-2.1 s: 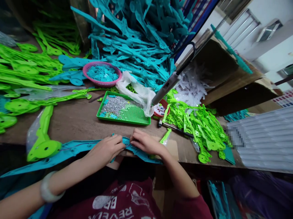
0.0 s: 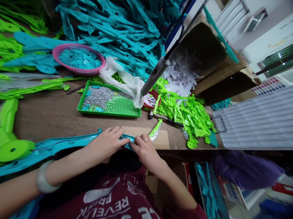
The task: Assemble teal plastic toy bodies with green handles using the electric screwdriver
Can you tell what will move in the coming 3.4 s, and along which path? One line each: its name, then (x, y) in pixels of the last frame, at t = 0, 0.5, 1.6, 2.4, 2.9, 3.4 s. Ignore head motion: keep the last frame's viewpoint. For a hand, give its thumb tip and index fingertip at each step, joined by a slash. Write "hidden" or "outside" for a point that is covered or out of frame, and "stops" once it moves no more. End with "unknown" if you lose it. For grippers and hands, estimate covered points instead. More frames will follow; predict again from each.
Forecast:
teal toy body half, hollow inner shell: (85, 141) (86, 142) (91, 140) (107, 135) stops
green handle with clear blade: (155, 130) (156, 133) (158, 138) stops
left hand: (122, 143)/(127, 140) (125, 142)/(129, 137) (127, 139)/(131, 137) (118, 65)/(119, 62) (135, 51)/(134, 46) (84, 13)/(80, 19)
right hand: (133, 147)/(130, 145) (137, 142)/(139, 137) (135, 146)/(138, 147) (123, 85)/(124, 86) (124, 83)/(126, 81) (125, 66)/(123, 66)

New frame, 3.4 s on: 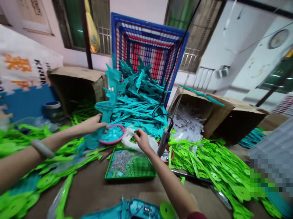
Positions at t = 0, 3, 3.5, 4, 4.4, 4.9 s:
teal toy body half, hollow inner shell: (121, 210) (121, 210) (121, 210) (121, 210) (121, 210) outside
teal toy body half, outer cover: (106, 109) outside (114, 198) outside (127, 208) (116, 176)
small green plastic button: (135, 132) (124, 218) outside (178, 210) hidden hidden
left hand: (113, 120)/(111, 122) (123, 214)/(125, 216) (129, 209)/(134, 209) outside/(155, 205) (94, 217)/(117, 189) outside
right hand: (133, 134)/(132, 133) outside outside (179, 211)/(179, 206) unknown

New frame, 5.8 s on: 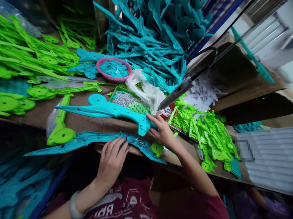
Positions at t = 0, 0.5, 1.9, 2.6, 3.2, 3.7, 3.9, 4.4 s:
teal toy body half, hollow inner shell: (103, 137) (106, 139) (108, 142) (116, 144) (117, 144) (119, 144) (119, 143) (122, 143)
teal toy body half, outer cover: (128, 114) (127, 118) (133, 121) (135, 123) (139, 122) (115, 131) (111, 129) (111, 129)
left hand: (126, 149)/(129, 142) (126, 150)/(130, 144) (148, 162)/(154, 155) (149, 148)/(151, 146) (151, 161)/(154, 155) (151, 157)/(151, 153) stops
right hand: (150, 127)/(145, 113) (148, 126)/(141, 113) (157, 131)/(150, 117) (157, 133)/(152, 120) (160, 133)/(156, 120) (140, 134)/(131, 122) (135, 132)/(126, 120) (135, 133)/(125, 121)

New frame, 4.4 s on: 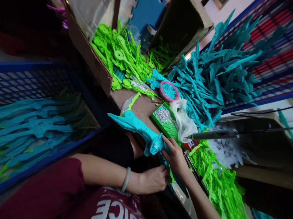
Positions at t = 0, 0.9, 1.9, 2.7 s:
teal toy body half, hollow inner shell: (147, 150) (136, 141) (140, 146) (159, 192)
teal toy body half, outer cover: (146, 134) (140, 139) (143, 143) (162, 162)
green handle with clear blade: (172, 175) (172, 175) (179, 182) (164, 174)
left hand: (165, 178)/(165, 175) (156, 183)/(161, 182) (161, 189)/(174, 180) (149, 178)/(161, 180)
right hand: (163, 148)/(161, 134) (152, 156)/(157, 151) (178, 193)/(176, 180) (165, 207)/(164, 194)

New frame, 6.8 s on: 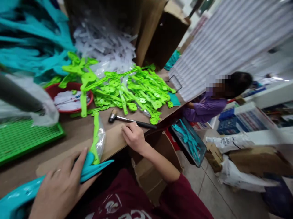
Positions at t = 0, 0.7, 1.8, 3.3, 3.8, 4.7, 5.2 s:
teal toy body half, hollow inner shell: (94, 172) (95, 165) (87, 173) outside outside outside outside
teal toy body half, outer cover: (21, 195) (22, 182) (17, 187) outside outside outside outside
left hand: (94, 169)/(87, 147) (90, 164)/(90, 145) (88, 169)/(88, 152) outside unknown
right hand: (122, 131)/(121, 129) (105, 152)/(101, 150) (96, 177)/(91, 168) (44, 168)/(29, 162) unknown

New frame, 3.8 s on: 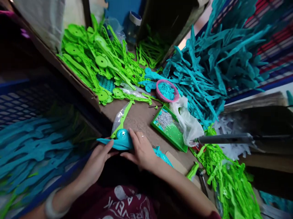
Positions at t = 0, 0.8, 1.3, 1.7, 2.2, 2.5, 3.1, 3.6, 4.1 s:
teal toy body half, hollow inner shell: (124, 148) (124, 148) (124, 146) (121, 148) (120, 148) (118, 149) (118, 147) (120, 148) (129, 155)
teal toy body half, outer cover: (126, 142) (129, 143) (129, 142) (125, 143) (124, 142) (123, 144) (122, 143) (123, 142) (131, 148)
green handle with clear blade: (193, 172) hidden hidden (192, 165) (190, 163) (191, 164) (190, 165) (191, 164) (195, 173)
green handle with clear blade: (121, 120) (124, 120) (128, 120) (123, 121) (121, 121) (119, 123) (121, 121) (121, 120) (131, 125)
left hand: (113, 139)/(117, 139) (116, 142)/(115, 142) (116, 137)/(119, 135) (117, 146)/(118, 145) (115, 146)/(116, 148) (112, 149)/(114, 150) (116, 148)/(115, 143) (114, 142)/(119, 141) (123, 147)/(126, 143)
right hand: (119, 155)/(128, 128) (129, 148)/(129, 128) unknown

